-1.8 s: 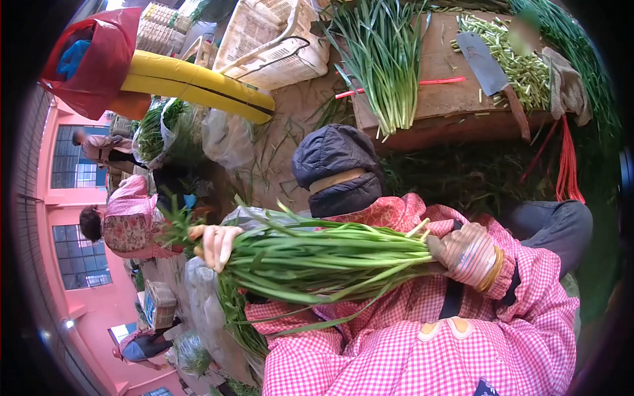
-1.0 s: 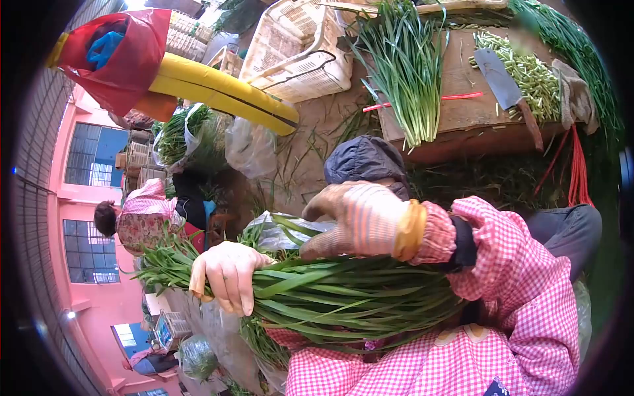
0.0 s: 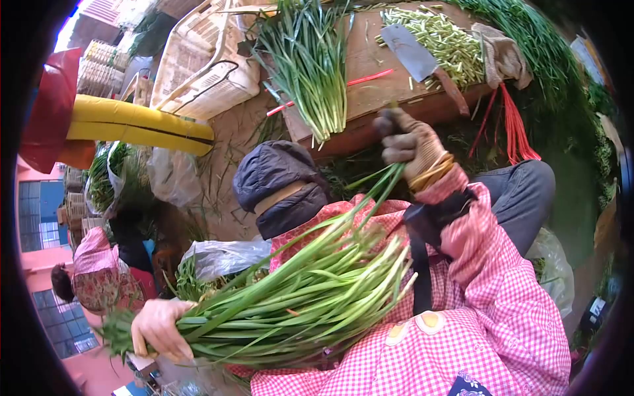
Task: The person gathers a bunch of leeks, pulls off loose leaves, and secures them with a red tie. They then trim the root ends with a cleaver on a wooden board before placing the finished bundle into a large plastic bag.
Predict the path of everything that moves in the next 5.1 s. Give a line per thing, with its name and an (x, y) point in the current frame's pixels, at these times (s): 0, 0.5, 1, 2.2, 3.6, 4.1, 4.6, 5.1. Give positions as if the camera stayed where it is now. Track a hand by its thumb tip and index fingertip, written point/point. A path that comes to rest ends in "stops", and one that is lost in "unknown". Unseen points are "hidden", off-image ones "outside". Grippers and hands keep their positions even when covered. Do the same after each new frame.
bunch of green leeks: (282, 302) (279, 294) (273, 292) (258, 280) (233, 184) (284, 33) (314, 55) (312, 43)
left hand: (152, 350)/(161, 352) (135, 344)/(153, 347) (135, 360)/(152, 360) (109, 316)/(113, 316) (115, 149)/(121, 142) outside (272, 11)/(259, 21) (318, 93)/(306, 88)
right hand: (396, 107)/(389, 114) (424, 141)/(421, 136) (365, 183)/(369, 180) (339, 190)/(329, 185) (320, 234)/(306, 177) (346, 100)/(329, 91) (331, 98)/(329, 98) (314, 120)/(336, 117)

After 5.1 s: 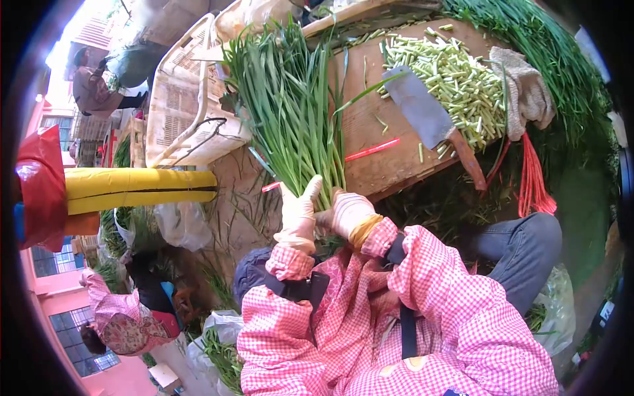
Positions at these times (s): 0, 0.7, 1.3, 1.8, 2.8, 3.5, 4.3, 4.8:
bunch of green leeks: (295, 129) (304, 128) (304, 130) (288, 141) hidden hidden hidden hidden
left hand: (312, 180)/(299, 168) (293, 172)/(312, 173) (302, 177)/(301, 173) (292, 217)/(289, 218) outside outside outside outside
right hand: (311, 220)/(336, 201) (332, 203)/(345, 196) (309, 250)/(302, 239) (320, 256)/(309, 247) outside outside outside outside

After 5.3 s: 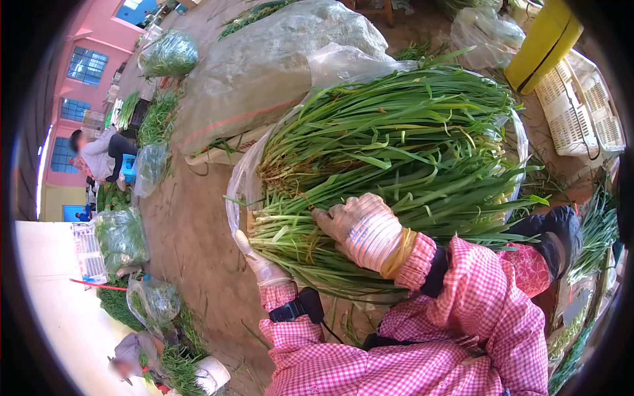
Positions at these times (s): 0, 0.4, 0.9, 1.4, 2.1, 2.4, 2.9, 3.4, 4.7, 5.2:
bunch of green leeks: (401, 223) (396, 210) (385, 198) (418, 192) (490, 228) (427, 198) (372, 193) (378, 192) hidden (577, 335)
left hand: (234, 233)/(258, 211) (229, 242)/(253, 211) (248, 242)/(261, 212) (259, 231)/(258, 209) (322, 181)/(314, 161) (277, 227)/(266, 202) (268, 220)/(274, 202) (289, 211)/(282, 207) unknown
right hand: (339, 240)/(321, 206) (303, 270)/(273, 196) (299, 230)/(285, 160) (295, 243)/(269, 202) (311, 229)/(304, 212) (297, 231)/(286, 190) (307, 214)/(300, 152) (337, 189)/(343, 124) unknown

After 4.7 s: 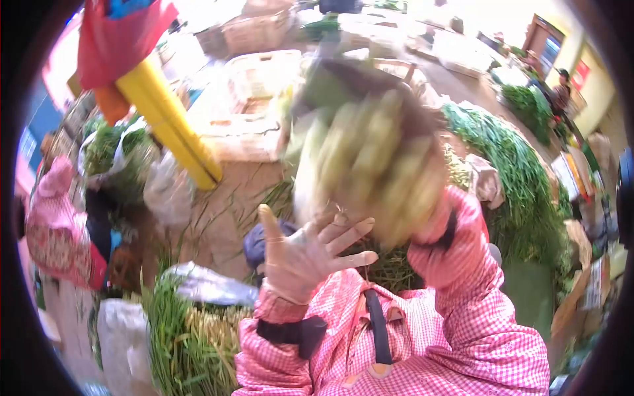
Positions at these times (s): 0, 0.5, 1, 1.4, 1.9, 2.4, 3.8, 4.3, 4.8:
bunch of green leeks: (362, 158) (405, 209) (421, 220) (444, 143) (440, 108) (454, 163) (356, 229) (274, 231) (245, 257)
left hand: (301, 232)/(335, 216) (383, 234)/(402, 246) (409, 237)/(413, 240) (434, 149)/(433, 144) (426, 123)/(428, 120) (442, 127)/(437, 122) (296, 129)/(308, 156) (155, 193)/(168, 197) (150, 265)/(153, 253)
right hand: (308, 189)/(282, 95) (404, 308)/(389, 287) (453, 197)/(428, 195) (453, 145)/(443, 128) (462, 104)/(451, 80) (474, 98)/(453, 72) (387, 268)/(385, 261) (402, 268)/(406, 226) (370, 256)/(362, 237)

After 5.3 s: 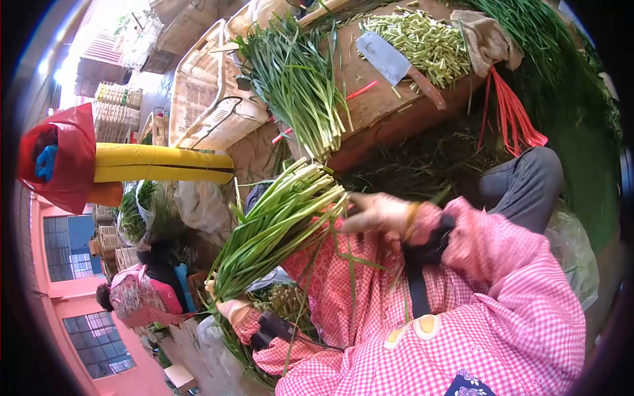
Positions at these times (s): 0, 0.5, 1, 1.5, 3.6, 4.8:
bunch of green leeks: (269, 228) (270, 230) (262, 243) (267, 251) (278, 258) (279, 271)
left hand: (210, 286)/(213, 271) (237, 283)/(223, 276) (203, 292)/(205, 281) (193, 296)/(191, 284) (216, 289)/(206, 275) (191, 306)/(193, 300)
right hand: (345, 234)/(335, 203) (407, 139)/(403, 136) (307, 230)/(303, 211) (314, 216)/(309, 209) (353, 233)/(346, 224) (406, 180)/(411, 169)

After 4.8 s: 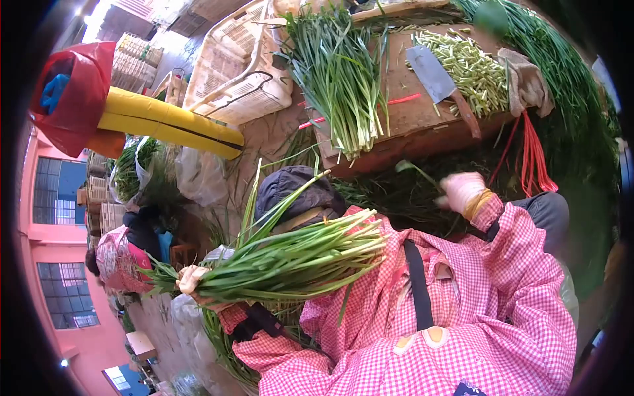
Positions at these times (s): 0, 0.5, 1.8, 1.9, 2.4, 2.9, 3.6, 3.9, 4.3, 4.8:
bunch of green leeks: (282, 262) (279, 294) hidden hidden (322, 339) (288, 319) (278, 245) (280, 241) stops
left hand: (180, 283)/(182, 278) (158, 323)/(160, 322) unknown
right hand: (433, 197)/(438, 188) (348, 200)/(350, 197) (438, 194)/(441, 186) (437, 180)/(440, 173) (415, 255)/(406, 245) (368, 267)/(348, 245) (384, 191)/(385, 189) (385, 162)/(363, 151) (377, 186)/(373, 174) (330, 228)/(323, 223)

